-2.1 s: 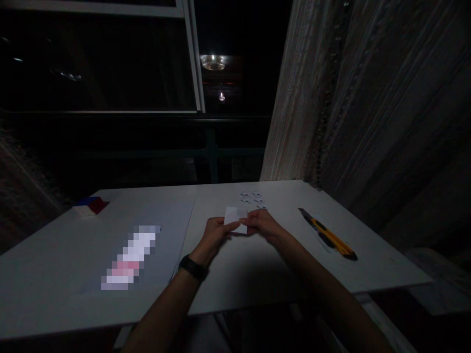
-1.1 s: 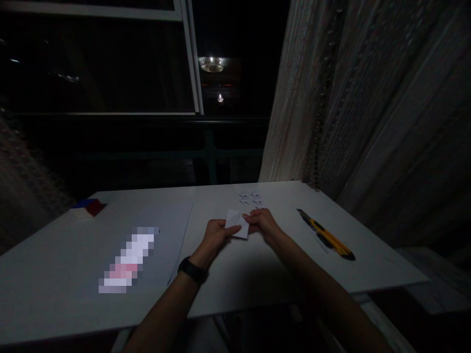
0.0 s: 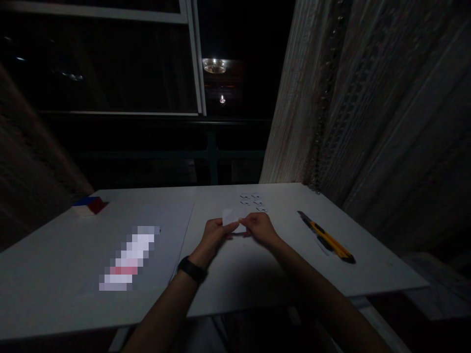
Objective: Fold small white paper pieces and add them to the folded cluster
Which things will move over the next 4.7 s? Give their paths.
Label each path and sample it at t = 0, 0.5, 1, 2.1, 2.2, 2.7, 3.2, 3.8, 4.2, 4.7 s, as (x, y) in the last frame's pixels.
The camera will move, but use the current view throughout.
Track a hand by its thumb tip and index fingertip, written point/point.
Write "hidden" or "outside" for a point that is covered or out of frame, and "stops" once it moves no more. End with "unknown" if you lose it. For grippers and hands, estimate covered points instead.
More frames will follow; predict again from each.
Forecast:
small folded white paper: (233, 220) (233, 229) (233, 224) (236, 225) (237, 223) (237, 221) (238, 223) (238, 226) (239, 227) (238, 220)
left hand: (239, 223)/(237, 222) (233, 218)/(229, 217) (231, 215)/(228, 214) (229, 223)/(231, 218) (227, 218)/(231, 217) (236, 223)/(231, 214) (238, 226)/(231, 222) (236, 230)/(237, 226) (243, 232)/(242, 223) (238, 226)/(236, 218)
right hand: (239, 220)/(244, 227) (237, 224)/(241, 231) (239, 220)/(242, 226) (246, 225)/(240, 220) (246, 223)/(241, 219) (240, 225)/(240, 216) (239, 232)/(239, 217) (239, 234)/(238, 224) (239, 232)/(242, 224) (239, 232)/(242, 215)

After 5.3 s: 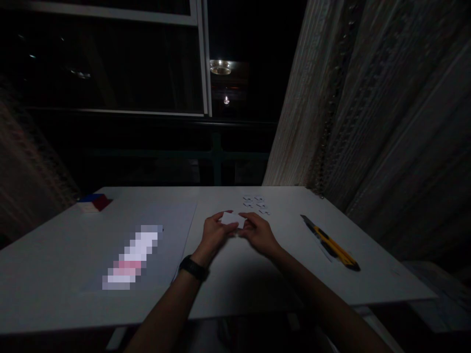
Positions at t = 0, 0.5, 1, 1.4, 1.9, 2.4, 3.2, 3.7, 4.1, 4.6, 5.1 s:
small folded white paper: (233, 220) (236, 221) (237, 228) (238, 230) (238, 231) (243, 239) (243, 243) (247, 251) (247, 249) (247, 241) (256, 236)
left hand: (241, 224)/(233, 212) (237, 224)/(232, 213) (237, 222)/(233, 224) (237, 221)/(231, 227) (235, 217)/(232, 224) (242, 226)/(240, 230) (242, 229)/(241, 233) (248, 236)/(246, 240) (247, 235)/(245, 240) (245, 229)/(244, 234) (243, 230)/(243, 234)
right hand: (240, 233)/(238, 216) (249, 215)/(246, 225) (242, 223)/(248, 232) (242, 226)/(248, 234) (242, 225)/(249, 233) (244, 221)/(247, 226) (244, 229)/(244, 230) (257, 236)/(253, 235) (248, 232)/(254, 234) (248, 221)/(252, 226) (254, 216)/(260, 223)

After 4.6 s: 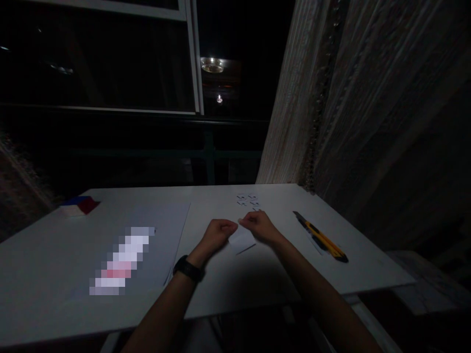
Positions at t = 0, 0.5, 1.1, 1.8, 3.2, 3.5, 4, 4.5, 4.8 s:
small folded white paper: (241, 239) (250, 234) (242, 233) (236, 220) (229, 222) (228, 225) (233, 227) (234, 229) (231, 222)
left hand: (239, 227)/(238, 232) (237, 228)/(237, 232) (236, 223)/(234, 230) (232, 219)/(227, 212) (218, 208)/(222, 223) (214, 207)/(217, 223) (232, 218)/(229, 214) (231, 230)/(233, 223) (230, 222)/(231, 220)
right hand: (241, 219)/(246, 224) (248, 214)/(254, 221) (252, 208)/(255, 216) (244, 221)/(245, 210) (243, 232)/(243, 226) (243, 229)/(240, 230) (241, 227)/(240, 227) (243, 226)/(240, 219) (242, 226)/(241, 210)

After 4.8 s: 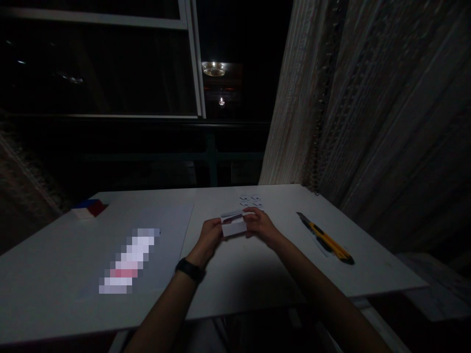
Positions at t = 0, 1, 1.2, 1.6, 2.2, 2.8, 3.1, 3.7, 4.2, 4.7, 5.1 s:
small folded white paper: (233, 224) (238, 232) (243, 232) (244, 231) (244, 232) (243, 234) (240, 235) (238, 236) (239, 220) (238, 230) (237, 234)
right hand: (244, 227)/(244, 212) (242, 231)/(240, 226) (245, 230)/(242, 225) (249, 229)/(243, 220) (253, 226)/(249, 222) (246, 226)/(242, 224) (241, 231)/(245, 233) (239, 234)/(243, 237) (243, 216)/(241, 219) (240, 224)/(244, 231) (241, 224)/(245, 228)

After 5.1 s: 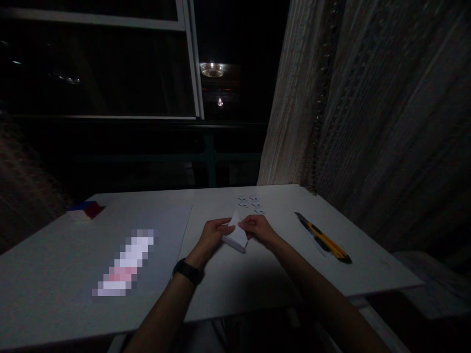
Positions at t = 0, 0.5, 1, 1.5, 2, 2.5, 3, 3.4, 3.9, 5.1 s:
small folded white paper: (236, 234) (239, 238) (240, 241) (237, 231) (234, 225) (238, 230) (239, 231) (238, 225) (237, 232) (235, 222)
left hand: (237, 228)/(237, 221) (237, 228)/(238, 221) (239, 231)/(240, 225) (235, 225)/(235, 221) (228, 217)/(234, 221) (235, 226)/(237, 228) (238, 233)/(236, 237) (236, 226)/(233, 233) (235, 225)/(236, 232) (229, 222)/(227, 219)
right hand: (239, 225)/(243, 229) (241, 222)/(245, 226) (243, 221)/(248, 224) (240, 223)/(242, 211) (240, 223)/(236, 215) (244, 219)/(248, 222) (250, 215)/(248, 216) (244, 219)/(246, 222) (247, 218)/(236, 217) (245, 219)/(247, 220)

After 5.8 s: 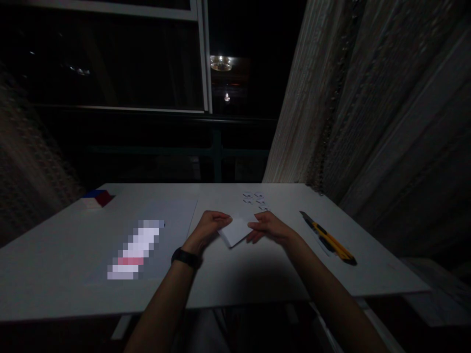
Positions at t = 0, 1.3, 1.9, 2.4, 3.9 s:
small folded white paper: (237, 229) (238, 204) (231, 206) (231, 206) (235, 208)
left hand: (234, 220)/(232, 220) (240, 216)/(244, 216) (233, 210)/(234, 216) (232, 207)/(235, 217) (237, 213)/(234, 218)
right hand: (250, 226)/(245, 227) (250, 211)/(248, 203) (248, 219)/(240, 205) (246, 222)/(237, 207) (237, 218)/(237, 214)

